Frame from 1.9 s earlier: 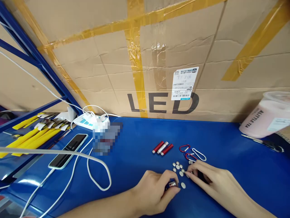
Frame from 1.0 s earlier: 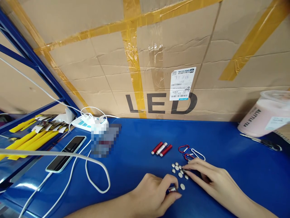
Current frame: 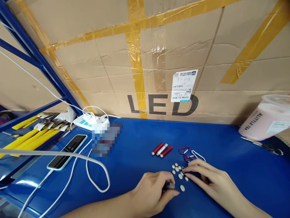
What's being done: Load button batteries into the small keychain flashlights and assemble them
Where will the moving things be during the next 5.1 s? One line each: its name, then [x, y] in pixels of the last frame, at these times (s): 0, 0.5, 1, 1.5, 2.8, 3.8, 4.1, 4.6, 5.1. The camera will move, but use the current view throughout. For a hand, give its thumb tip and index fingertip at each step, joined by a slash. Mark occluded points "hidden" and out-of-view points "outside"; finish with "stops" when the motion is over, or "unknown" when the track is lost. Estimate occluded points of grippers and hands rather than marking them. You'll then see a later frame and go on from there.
blue keychain flashlight body: [170, 185] [170, 184] [170, 183] [171, 181] [171, 176] [176, 186] [176, 187] [178, 196] [177, 190]
small silver flashlight end cap: hidden hidden hidden hidden [192, 165] [184, 188] [184, 190] [184, 198] [184, 191]
left hand: [180, 192]/[175, 185] [181, 192]/[174, 183] [178, 184]/[174, 180] [177, 184]/[175, 181] [172, 175]/[175, 178] [178, 188]/[179, 187] [179, 190]/[180, 189] [180, 199]/[181, 195] [180, 192]/[184, 189]
right hand: [188, 174]/[183, 173] [189, 173]/[181, 170] [188, 171]/[181, 167] [192, 168]/[190, 163] [195, 174]/[190, 173] [183, 187]/[186, 191] [182, 186]/[186, 193] [180, 196]/[185, 202] [178, 193]/[190, 202]

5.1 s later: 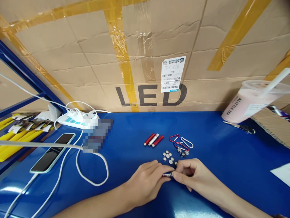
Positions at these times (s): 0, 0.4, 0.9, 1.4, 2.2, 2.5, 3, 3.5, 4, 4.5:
left hand: [170, 176]/[173, 173] [166, 171]/[170, 172] [169, 176]/[170, 177] [169, 179]/[164, 184] [169, 178]/[167, 183] [168, 176]/[167, 182] [167, 172]/[171, 172] [167, 173]/[170, 170] [169, 176]/[170, 176] [167, 179]/[171, 179]
right hand: [168, 178]/[179, 183] [172, 173]/[171, 170] [179, 173]/[174, 177] [176, 171]/[176, 181] [175, 170]/[175, 179] [171, 172]/[175, 180] [172, 174]/[173, 171] [179, 173]/[173, 172] [177, 172]/[175, 178] [171, 174]/[172, 181]

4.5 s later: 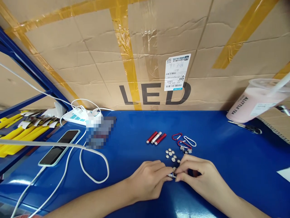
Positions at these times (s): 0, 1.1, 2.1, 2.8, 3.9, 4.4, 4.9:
blue keychain flashlight body: [170, 176] [166, 165] [168, 168] [168, 170] [168, 174] stops
small silver flashlight end cap: [175, 176] [190, 146] hidden hidden [195, 149] stops
small silver flashlight end cap: [189, 151] [189, 151] [184, 154] [179, 159] [176, 164] [174, 158] [176, 166]
left hand: [170, 175]/[174, 176] [171, 166]/[173, 164] [173, 170]/[173, 167] [174, 173]/[173, 169] [175, 176]/[173, 172] [175, 176]/[173, 172] [173, 175]/[172, 171]
right hand: [174, 171]/[175, 178] [196, 142]/[194, 145] [191, 155]/[183, 153] [188, 160]/[180, 161] [184, 163]/[174, 160] [187, 159]/[174, 157] [186, 167]/[177, 166]

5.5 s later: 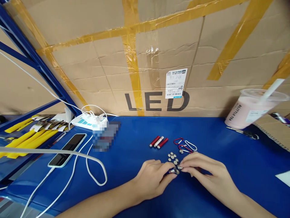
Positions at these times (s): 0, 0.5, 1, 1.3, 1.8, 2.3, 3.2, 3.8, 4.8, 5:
blue keychain flashlight body: [172, 171] [175, 174] [176, 177] [176, 176] [174, 172] [172, 169] [175, 174] [174, 176] [174, 173] [174, 171]
small silver flashlight end cap: [180, 167] [180, 175] [178, 177] [178, 175] [178, 172] [177, 168] [179, 174] [178, 178] [178, 175] [178, 173]
right hand: [184, 166]/[182, 170] [176, 172]/[181, 176] [179, 172]/[180, 186] [174, 172]/[185, 192] [175, 170]/[186, 185] [185, 169]/[179, 168] [184, 168]/[182, 175] [176, 174]/[180, 179] [176, 171]/[183, 179] [176, 169]/[182, 175]

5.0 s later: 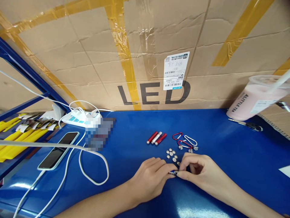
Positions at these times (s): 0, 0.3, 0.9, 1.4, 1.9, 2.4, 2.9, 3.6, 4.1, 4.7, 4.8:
small silver flashlight end cap: [176, 173] [176, 170] [176, 172] [176, 176] [176, 176] [176, 176] [176, 173] [185, 149] hidden hidden hidden
left hand: [173, 172]/[175, 171] [172, 169]/[175, 167] [173, 172]/[175, 173] [173, 176]/[170, 182] [172, 173]/[169, 181] [171, 173]/[171, 178] [173, 174]/[173, 173] [176, 174]/[175, 170] [177, 176]/[174, 171] [177, 178]/[173, 172] [177, 178]/[173, 172]
right hand: [175, 170]/[181, 175] [177, 170]/[179, 167] [190, 170]/[179, 171] [177, 170]/[179, 178] [178, 169]/[177, 176] [176, 171]/[176, 179] [174, 170]/[176, 175] [188, 150]/[186, 152] [186, 153]/[177, 147] [187, 155]/[175, 153] [187, 154]/[175, 153]

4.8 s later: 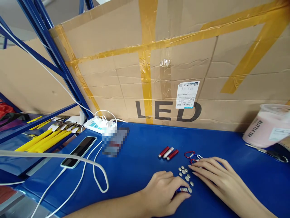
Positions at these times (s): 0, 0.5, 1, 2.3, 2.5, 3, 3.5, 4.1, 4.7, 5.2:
blue keychain flashlight body: [183, 190] [183, 189] [182, 189] [180, 182] [178, 182] [184, 185] [186, 189] [187, 192] [188, 189] [184, 183]
small silver flashlight end cap: hidden hidden hidden [194, 170] [191, 175] [192, 184] [195, 193] [192, 195] [191, 191] [190, 183]
left hand: [191, 194]/[187, 188] [191, 192]/[187, 187] [191, 192]/[187, 187] [186, 184]/[186, 184] [186, 183]/[184, 182] [192, 190]/[187, 186] [189, 189]/[189, 192] [187, 190]/[187, 194] [186, 188]/[193, 184] [184, 183]/[189, 181]
right hand: [201, 172]/[188, 170] [198, 173]/[189, 168] [201, 175]/[191, 171] [201, 173]/[196, 172] [200, 176]/[195, 177] [199, 184]/[197, 187] [190, 188]/[196, 194] [195, 189]/[195, 207] [189, 189]/[196, 213] [192, 185]/[193, 185]

